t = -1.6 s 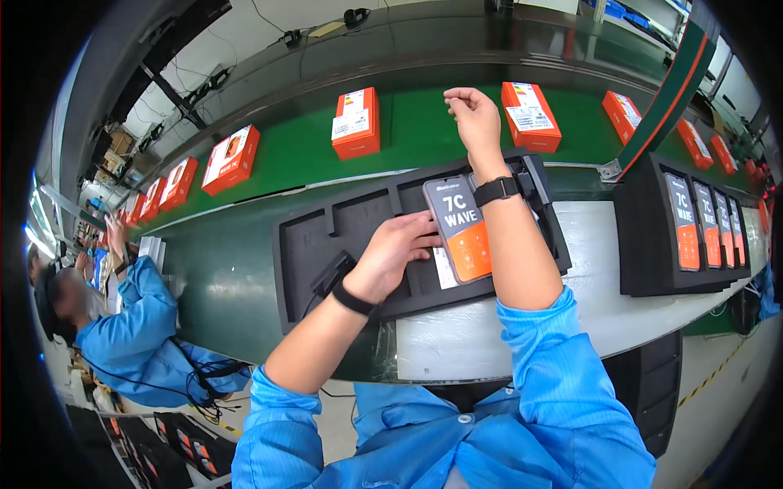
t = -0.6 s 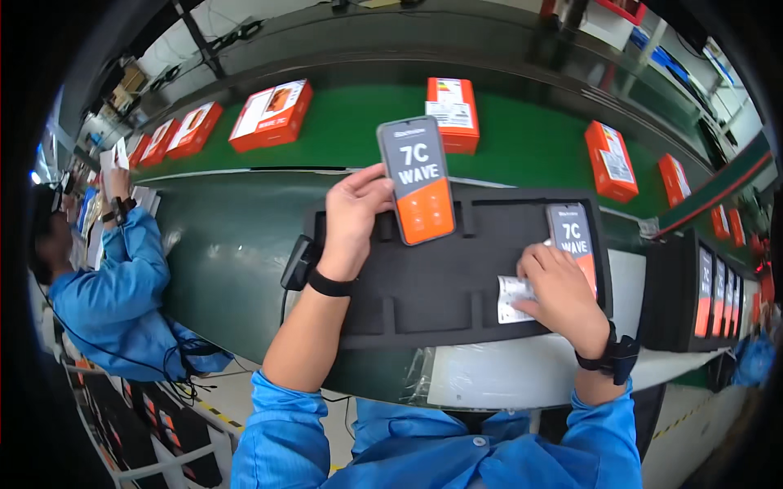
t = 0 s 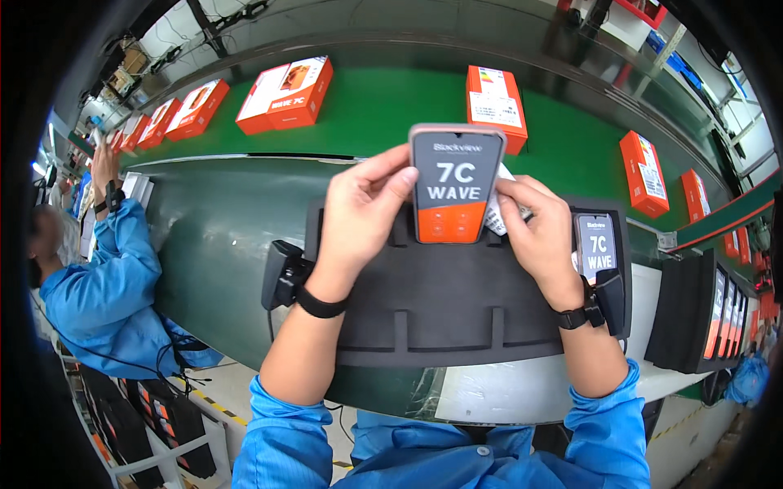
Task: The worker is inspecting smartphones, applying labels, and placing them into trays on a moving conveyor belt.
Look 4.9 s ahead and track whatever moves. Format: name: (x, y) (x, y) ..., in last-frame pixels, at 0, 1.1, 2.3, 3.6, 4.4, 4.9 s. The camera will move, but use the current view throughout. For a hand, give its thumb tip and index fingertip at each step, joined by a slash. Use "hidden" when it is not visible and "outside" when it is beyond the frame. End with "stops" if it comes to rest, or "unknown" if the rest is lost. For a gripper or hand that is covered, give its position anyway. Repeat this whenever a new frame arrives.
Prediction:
7C Wave smartphone: (454, 183) (453, 207) (290, 86) hidden hidden hidden
orange phone box: (297, 93) (297, 93) (297, 93) (350, 51) (367, 79) (473, 92)
white barcode label: (502, 205) (498, 168) (464, 174) (513, 154) (546, 149) (503, 124)
left hand: (413, 173)/(416, 144) (402, 201)/(406, 171) (269, 87)/(273, 88) (349, 82)/(337, 50) (365, 87)/(354, 67) (467, 121)/(465, 114)
right hand: (509, 196)/(498, 184) (482, 210)/(499, 185) (481, 178)/(467, 164) (495, 155)/(480, 142) (524, 144)/(526, 115) (509, 137)/(516, 127)

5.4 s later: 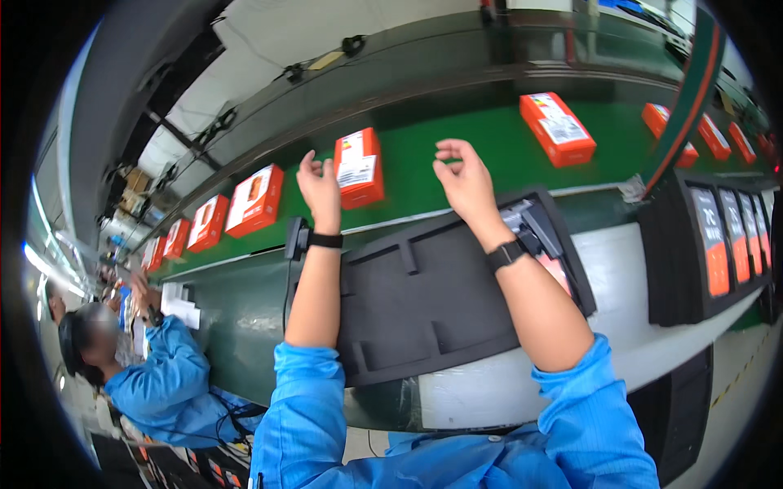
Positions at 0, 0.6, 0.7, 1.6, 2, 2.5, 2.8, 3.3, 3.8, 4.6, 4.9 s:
7C Wave smartphone: (536, 247) (526, 259) (540, 258) (241, 217) (258, 197) (262, 195) (262, 195) hidden hidden hidden hidden
orange phone box: (254, 200) (254, 200) (254, 200) (254, 200) (254, 200) (274, 187) (286, 174) (264, 193) (280, 192) (314, 182) (314, 182)
white barcode label: hidden hidden (508, 258) (530, 270) (520, 219) (409, 197) (386, 207) (369, 213) (360, 216) (338, 197) (309, 189)
left hand: (336, 163)/(319, 155) (498, 266)/(508, 264) (528, 275)/(537, 284) (229, 231)/(238, 224) (240, 198)/(245, 194) (318, 184)/(293, 173) (322, 185)/(304, 163) (269, 190)/(260, 177) (296, 203)/(277, 183) (331, 205)/(332, 201) (275, 200)/(261, 194)
right hand: (436, 164)/(441, 147) (588, 191)/(587, 185) (581, 195)/(580, 191) (546, 284)/(555, 256) (511, 229)/(521, 186) (406, 202)/(411, 182) (382, 213)/(387, 191) (370, 217)/(374, 200) (368, 220)/(372, 203) (371, 217)/(372, 199) (407, 211)/(412, 177)

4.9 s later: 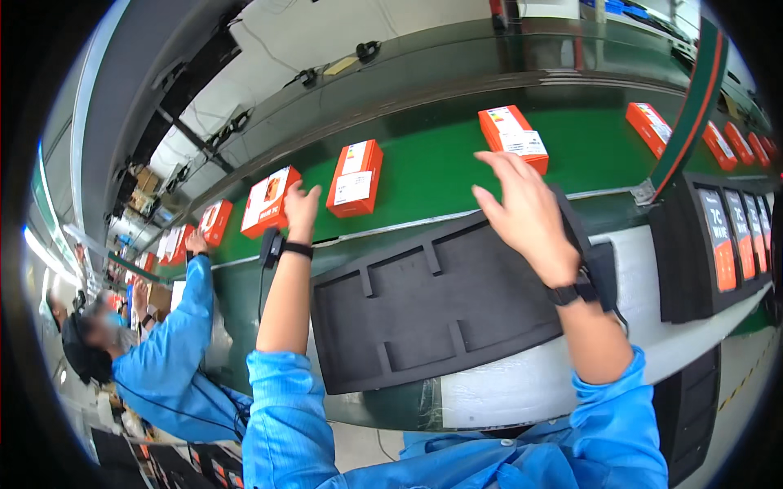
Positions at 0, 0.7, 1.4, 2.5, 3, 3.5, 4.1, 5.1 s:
7C Wave smartphone: hidden (358, 332) (358, 332) (365, 321) (377, 326) (288, 208) (323, 164) hidden
black foam tray: (447, 300) (683, 183) (573, 470) hidden hidden hidden hidden hidden
orange phone box: (270, 202) (270, 202) (270, 202) (270, 202) (270, 202) (270, 202) (355, 169) (338, 172)
white barcode label: hidden hidden hidden hidden hidden (356, 327) (354, 332) (345, 343)
left hand: (320, 189)/(303, 183) (303, 250)/(309, 241) (291, 247)/(295, 238) (364, 334)/(351, 315) (352, 331)/(364, 325) (266, 212)/(272, 208) (335, 168)/(324, 168) (347, 171)/(327, 158)

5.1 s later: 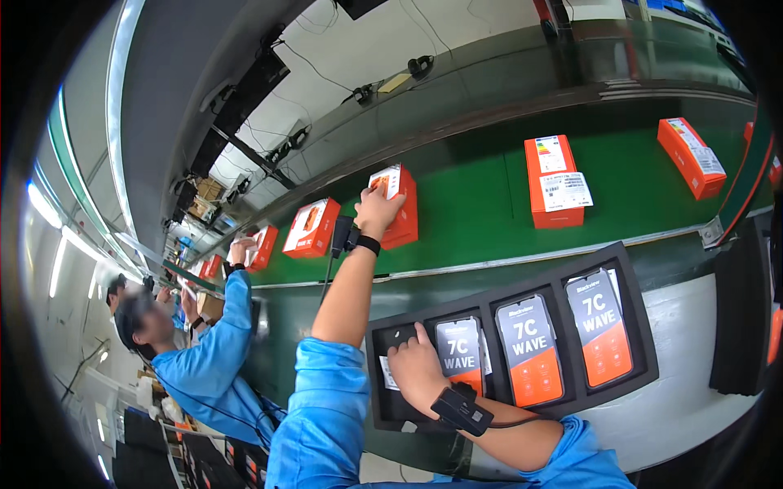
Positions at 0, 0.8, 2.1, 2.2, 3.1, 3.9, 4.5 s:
7C Wave smartphone: (460, 356) (460, 356) (442, 374) (427, 380) (379, 346) (330, 208) hidden
orange phone box: (391, 203) (426, 216) stops
orange phone box: (313, 229) (313, 229) (313, 229) (313, 229) (313, 229) (313, 229) (334, 186)
white barcode label: (389, 372) (403, 333) (514, 197) stops
white barcode label: (486, 355) (486, 355) (486, 355) (486, 355) (439, 369) (422, 404) (423, 400)
left hand: (402, 200)/(382, 185) (380, 236)/(395, 230) (423, 340)/(417, 326) (401, 342)/(399, 323) (377, 378)/(366, 329) (338, 216)/(323, 212) (347, 207)/(335, 186)
right hand: (391, 360)/(402, 358) (416, 326)/(414, 318) (482, 370)/(478, 363) (467, 285)/(463, 286) (440, 343)/(440, 336) (416, 385)/(413, 371) (416, 377)/(413, 369)

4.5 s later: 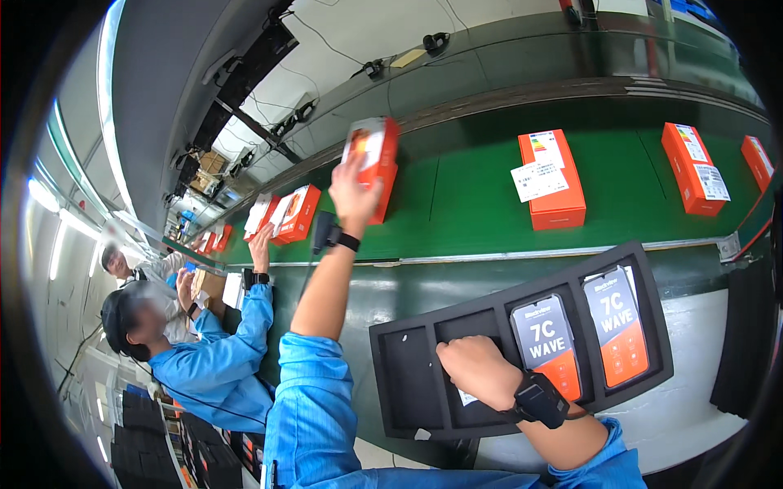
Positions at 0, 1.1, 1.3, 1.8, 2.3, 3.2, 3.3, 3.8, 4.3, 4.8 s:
7C Wave smartphone: (547, 350) (547, 350) (547, 350) (547, 350) (547, 350) (556, 359) (545, 360) (294, 235) (312, 205) (309, 207)
orange phone box: (371, 156) (390, 178) (417, 203) stops
white barcode label: (467, 394) (468, 386) (439, 353) (389, 211) (411, 210) stops
white barcode label: hidden hidden hidden hidden hidden (513, 331) (513, 331) (495, 343) (472, 337) (452, 335)
left hand: (378, 181)/(365, 158) (364, 183)/(380, 173) (344, 209)/(349, 199) (386, 225)/(388, 229) (478, 358)/(487, 335) (528, 375)/(535, 354) (515, 375)/(525, 353) (276, 233)/(279, 226) (298, 196)/(298, 198) (333, 202)/(321, 192)
right hand: (457, 368)/(455, 360) (456, 360)/(457, 357) (432, 333)/(433, 328) (471, 267)/(481, 237) (617, 199)/(609, 179) (550, 324)/(545, 305) (543, 324)/(540, 304) (504, 328)/(508, 305) (487, 329)/(487, 308) (469, 326)/(466, 310)

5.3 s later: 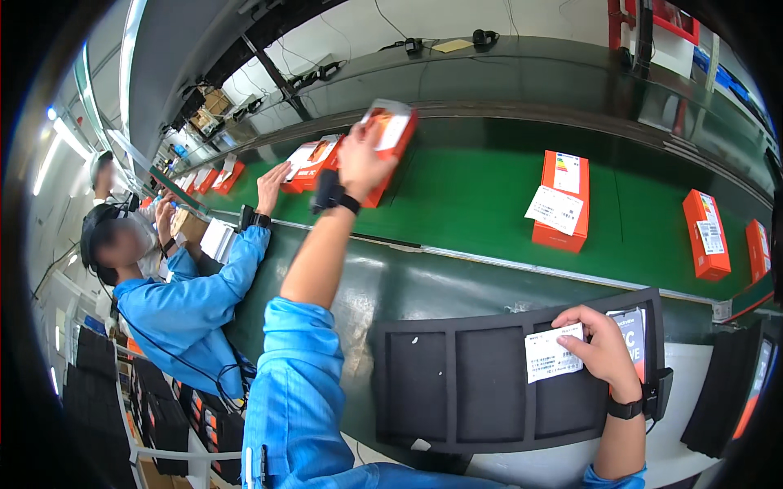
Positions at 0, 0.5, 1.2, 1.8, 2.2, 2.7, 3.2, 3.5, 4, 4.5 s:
7C Wave smartphone: (629, 348) (629, 348) (629, 348) (629, 348) (629, 348) (555, 337) (565, 335) (566, 334) (392, 259) (332, 205)
orange phone box: (387, 137) (376, 168) (426, 188) stops
white barcode label: (554, 352) (542, 349) (539, 336) (404, 182) (415, 197) stops
white barcode label: hidden hidden hidden hidden (591, 318) (591, 318) (591, 318) (591, 318) (541, 334) (475, 334)
left hand: (389, 159)/(374, 122) (376, 174)/(364, 151) (403, 190)/(407, 175) (392, 180)/(390, 168) (508, 310)/(523, 291) (548, 316)/(548, 292) (540, 314)/(554, 296) (538, 353)/(549, 341) (360, 260)/(373, 245) (313, 198)/(323, 194)
right hand: (561, 341)/(559, 326) (551, 338)/(547, 325) (545, 324)/(544, 308) (540, 293)/(542, 277) (664, 257)/(662, 241) (616, 282)/(614, 274) (597, 290)/(594, 282) (577, 303)/(576, 283) (558, 336)/(567, 321) (497, 313)/(508, 303)

